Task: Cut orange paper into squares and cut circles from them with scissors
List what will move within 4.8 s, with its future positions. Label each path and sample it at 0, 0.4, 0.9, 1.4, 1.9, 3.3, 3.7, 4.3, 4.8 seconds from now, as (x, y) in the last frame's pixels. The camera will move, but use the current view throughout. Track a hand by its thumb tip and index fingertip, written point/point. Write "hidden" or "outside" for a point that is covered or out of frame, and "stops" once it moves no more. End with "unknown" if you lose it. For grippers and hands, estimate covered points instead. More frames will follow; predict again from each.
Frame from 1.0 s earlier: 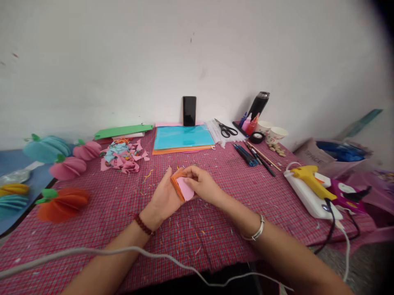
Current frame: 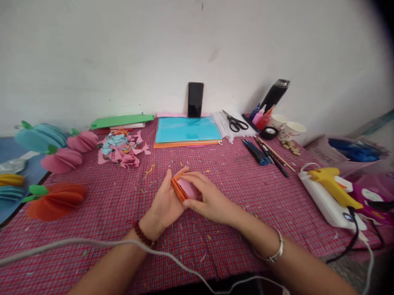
pink semicircle paper template: (188, 188) (187, 186) (186, 183) (189, 187) hidden (193, 178) (196, 175) (196, 176) (201, 173)
stack of folded orange paper squares: (179, 189) (184, 190) (182, 187) (183, 187) (184, 190) (190, 173) (194, 172) (197, 170) (202, 164)
left hand: (172, 170)/(188, 169) (180, 174)/(187, 167) (169, 172)/(185, 167) (171, 172)/(185, 167) (178, 174)/(186, 168) (187, 180)/(179, 166) (184, 176)/(182, 168) (180, 176)/(179, 169) (173, 176)/(168, 169)
right hand: (185, 201)/(178, 179) (193, 196)/(180, 177) (189, 190)/(178, 178) (185, 195)/(179, 178) (190, 193)/(179, 178) (198, 188)/(192, 163) (198, 175)/(198, 178) (199, 175)/(202, 178) (202, 170)/(204, 170)

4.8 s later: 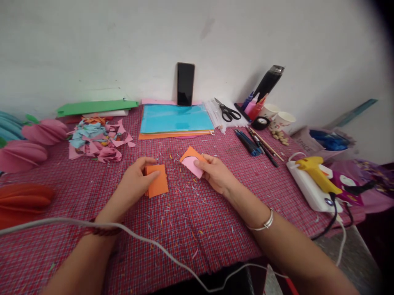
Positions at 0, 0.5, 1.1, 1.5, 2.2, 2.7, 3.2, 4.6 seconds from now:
pink semicircle paper template: (192, 166) (181, 180) (214, 172) (213, 173) (213, 172) (220, 169) (224, 177) (218, 172)
stack of folded orange paper squares: (193, 157) (184, 172) (216, 167) (214, 168) (214, 168) (217, 162) (221, 169) (215, 166)
left hand: (161, 171)/(156, 163) (175, 179)/(172, 186) (204, 176)/(203, 175) (209, 172)/(209, 174) (209, 172)/(205, 177) (214, 173)/(200, 179) (220, 179)/(209, 181) (211, 173)/(206, 180)
right hand: (193, 163)/(195, 163) (185, 176)/(191, 181) (220, 170)/(223, 174) (219, 172)/(220, 175) (220, 170)/(222, 174) (236, 158)/(227, 171) (228, 162)/(229, 170) (223, 168)/(228, 169)

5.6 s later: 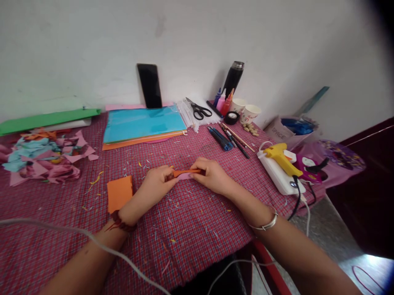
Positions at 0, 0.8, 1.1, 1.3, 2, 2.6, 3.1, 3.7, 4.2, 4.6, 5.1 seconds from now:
pink semicircle paper template: (184, 176) (187, 174) (188, 174) (187, 174) (185, 166) (180, 168) (179, 171) (184, 169) (178, 172) (160, 160) (136, 151)
stack of folded orange paper squares: (185, 172) (187, 166) (188, 165) (187, 166) (186, 159) (181, 160) (181, 162) (185, 161) (180, 165) (159, 154) (135, 143)
left hand: (178, 178)/(173, 184) (174, 165)/(173, 179) (187, 175)/(181, 182) (187, 175)/(180, 182) (185, 170)/(178, 175) (184, 172)/(180, 173) (185, 174)/(179, 176) (190, 176)/(186, 178) (188, 172)/(184, 172) (168, 161)/(161, 160) (144, 152)/(137, 148)
right hand: (191, 174)/(191, 176) (189, 173)/(193, 175) (190, 174)/(189, 172) (189, 171)/(190, 173) (187, 176)/(194, 182) (191, 169)/(188, 181) (187, 171)/(188, 183) (192, 173)/(193, 184) (182, 178)/(186, 188) (197, 145)/(195, 146) (196, 115)/(199, 111)

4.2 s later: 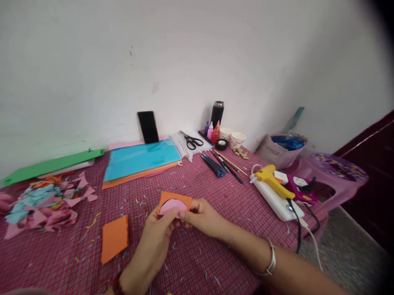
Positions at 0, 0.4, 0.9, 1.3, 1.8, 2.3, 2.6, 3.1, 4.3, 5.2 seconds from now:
pink semicircle paper template: (173, 207) (155, 197) (134, 190) (114, 191) outside hidden outside outside outside outside
stack of folded orange paper squares: (174, 200) (155, 190) (133, 182) (112, 183) outside hidden outside outside outside outside
black-handled scissors: (191, 141) (191, 141) (187, 140) (185, 131) outside hidden hidden outside outside outside
left hand: (181, 207)/(179, 206) (163, 197)/(157, 196) (141, 190)/(135, 187) (123, 189)/(114, 191) unknown
right hand: (176, 214)/(182, 224) (190, 177)/(188, 178) (190, 146)/(192, 142) (188, 138)/(191, 130) unknown

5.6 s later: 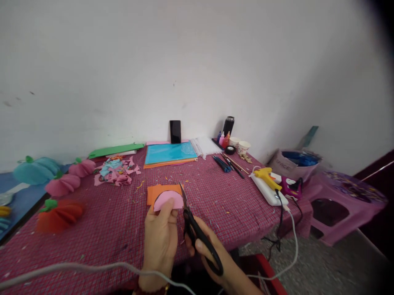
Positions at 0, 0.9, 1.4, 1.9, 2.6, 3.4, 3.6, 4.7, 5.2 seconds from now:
pink semicircle paper template: (169, 200) (171, 201) (168, 199) (165, 198) (162, 197) (161, 196) (161, 196) (175, 210) (177, 209)
stack of folded orange paper squares: (166, 193) (169, 192) (166, 192) (166, 189) (162, 188) (161, 186) (162, 186) (176, 198) (178, 197)
black-handled scissors: (193, 227) (194, 225) (194, 225) (193, 222) (192, 219) (194, 219) (195, 219) (197, 224) (200, 224)
left hand: (175, 198)/(170, 199) (178, 197)/(173, 201) (175, 197)/(168, 198) (174, 196)/(166, 197) (169, 195)/(166, 193) (169, 195)/(168, 193) (169, 196)/(168, 193) (179, 213)/(181, 211) (182, 212)/(182, 212)
right hand: (197, 245)/(183, 220) (197, 241)/(184, 220) (197, 242)/(184, 218) (196, 239)/(183, 219) (191, 235)/(182, 213) (196, 235)/(184, 217) (197, 236)/(186, 218) (203, 241)/(188, 221) (205, 238)/(192, 225)

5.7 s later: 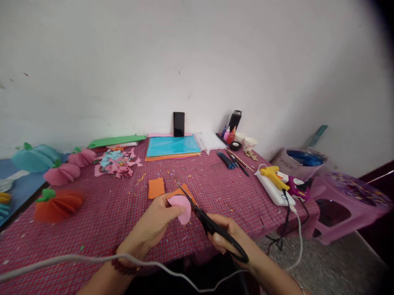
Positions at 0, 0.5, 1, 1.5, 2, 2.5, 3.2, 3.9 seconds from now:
pink semicircle paper template: (181, 206) (181, 210) (181, 211) (180, 216) (180, 220) (184, 229) stops
stack of folded orange paper squares: (182, 193) (184, 196) (184, 197) (185, 200) (186, 206) (192, 213) stops
black-handled scissors: (207, 222) (211, 222) (213, 222) (215, 223) (217, 226) (213, 226) (213, 225) (215, 224)
left hand: (186, 212)/(187, 211) (185, 216)/(185, 216) (184, 219)/(185, 219) (183, 223)/(184, 226) (182, 227)/(183, 231) (183, 236)/(186, 243) (186, 237)/(188, 244) (185, 238)/(190, 236)
right hand: (215, 239)/(198, 227) (217, 245)/(200, 220) (219, 243)/(202, 221) (223, 248)/(204, 221) (228, 253)/(206, 224) (222, 248)/(200, 226) (221, 246)/(201, 223) (223, 245)/(203, 223)

